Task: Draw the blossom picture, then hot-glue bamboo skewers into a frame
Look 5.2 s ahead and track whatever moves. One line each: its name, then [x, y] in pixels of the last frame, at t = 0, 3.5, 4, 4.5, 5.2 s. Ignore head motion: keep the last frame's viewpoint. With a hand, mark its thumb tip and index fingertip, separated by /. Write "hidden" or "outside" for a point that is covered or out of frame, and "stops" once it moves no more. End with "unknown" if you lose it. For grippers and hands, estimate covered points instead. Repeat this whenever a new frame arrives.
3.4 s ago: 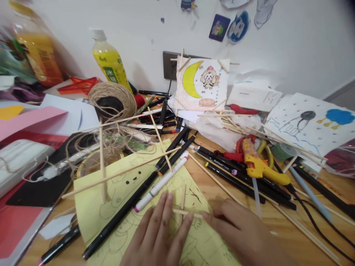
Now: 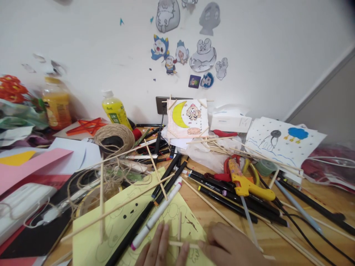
right hand: [204, 243]/[213, 254] [203, 244]/[215, 261] [201, 249]/[207, 256] [198, 249]/[219, 263] [199, 251]/[215, 264]

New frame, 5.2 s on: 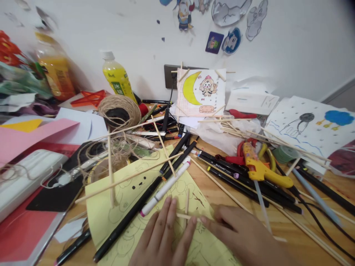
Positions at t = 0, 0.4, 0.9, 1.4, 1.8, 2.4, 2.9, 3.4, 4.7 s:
left hand: [185, 246]/[196, 214] [191, 259]/[195, 216] [193, 261]/[195, 214] [179, 242]/[194, 215] [181, 244]/[194, 215] outside/[194, 214] [188, 257]/[194, 215] stops
right hand: [205, 222]/[219, 233] [208, 237]/[209, 232] [215, 229]/[200, 220] [211, 228]/[200, 220] [207, 226]/[206, 225] [213, 225]/[199, 218] [209, 228]/[202, 223] [211, 227]/[201, 220] [213, 226]/[200, 219]

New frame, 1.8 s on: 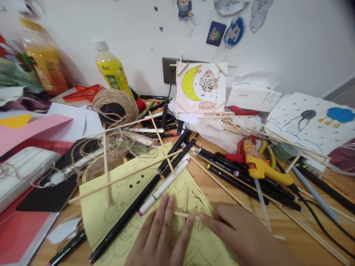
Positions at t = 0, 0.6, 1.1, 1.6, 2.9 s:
left hand: [180, 243]/[193, 214] outside/[193, 213] [187, 255]/[193, 213] stops
right hand: [206, 224]/[205, 223] [213, 223]/[198, 216] [209, 226]/[201, 221] [210, 226]/[200, 218] [212, 224]/[199, 218]

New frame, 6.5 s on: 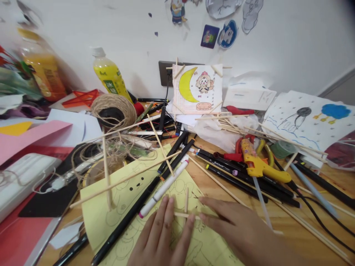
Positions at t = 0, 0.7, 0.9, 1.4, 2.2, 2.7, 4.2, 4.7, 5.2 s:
bamboo skewer: [223, 187] [223, 187] [223, 187] [223, 187] [223, 187] [223, 187] hidden hidden outside
bamboo skewer: [198, 218] [198, 218] [198, 218] [198, 213] [221, 215] [221, 215] outside outside hidden
left hand: [180, 243]/[193, 216] [189, 254]/[194, 215] [191, 261]/[193, 215] [165, 229]/[175, 208] [171, 222]/[177, 221] [209, 180]/[207, 183] [222, 210]/[220, 212] [218, 214]/[220, 212] [195, 200]/[198, 201]
right hand: [211, 228]/[196, 215] [210, 230]/[195, 218] [213, 226]/[197, 215] [219, 223]/[205, 216] [301, 254]/[279, 241] [265, 216]/[260, 218] unknown

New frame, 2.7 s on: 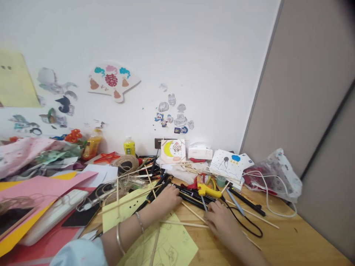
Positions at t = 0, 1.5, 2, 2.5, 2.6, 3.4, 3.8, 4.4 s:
bamboo skewer: [194, 213] hidden hidden [203, 240] stops
bamboo skewer: [185, 224] [195, 219] [194, 220] [182, 212] [182, 212] [182, 212] [182, 212] [172, 212]
left hand: [178, 201]/[177, 203] [185, 221]/[185, 224] [183, 226]/[185, 226] [168, 210]/[170, 213] [156, 205]/[158, 210] [147, 218]/[147, 224] [150, 218]/[149, 224] [152, 222]/[151, 224]

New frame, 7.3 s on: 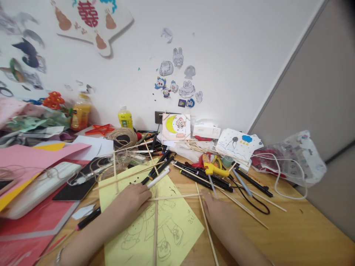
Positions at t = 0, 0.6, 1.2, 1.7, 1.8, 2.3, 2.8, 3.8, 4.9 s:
yellow hot glue gun: [211, 168] [211, 168] [211, 168] [210, 168] [211, 168] [219, 160] [230, 167] [228, 201] [227, 198]
bamboo skewer: [207, 224] [204, 228] [207, 228] [202, 216] [202, 216] [199, 205] [199, 204] [202, 204] [202, 204]
bamboo skewer: [176, 197] [176, 195] [177, 195] [174, 196] [174, 196] [174, 196] [174, 196] [192, 192] [192, 192]
left hand: [151, 199]/[148, 203] [143, 198]/[146, 203] [145, 196]/[145, 201] [127, 177]/[130, 177] [118, 170]/[121, 169] [218, 245]/[213, 238] [211, 234]/[205, 233] [188, 193]/[186, 200] [186, 194]/[186, 198]
right hand: [209, 203]/[203, 201] [202, 204]/[203, 196] [202, 204]/[202, 193] [226, 175]/[215, 164] [222, 174]/[214, 165] [225, 166]/[222, 158] [227, 171]/[225, 175] [228, 207]/[221, 206] [225, 204]/[226, 206]

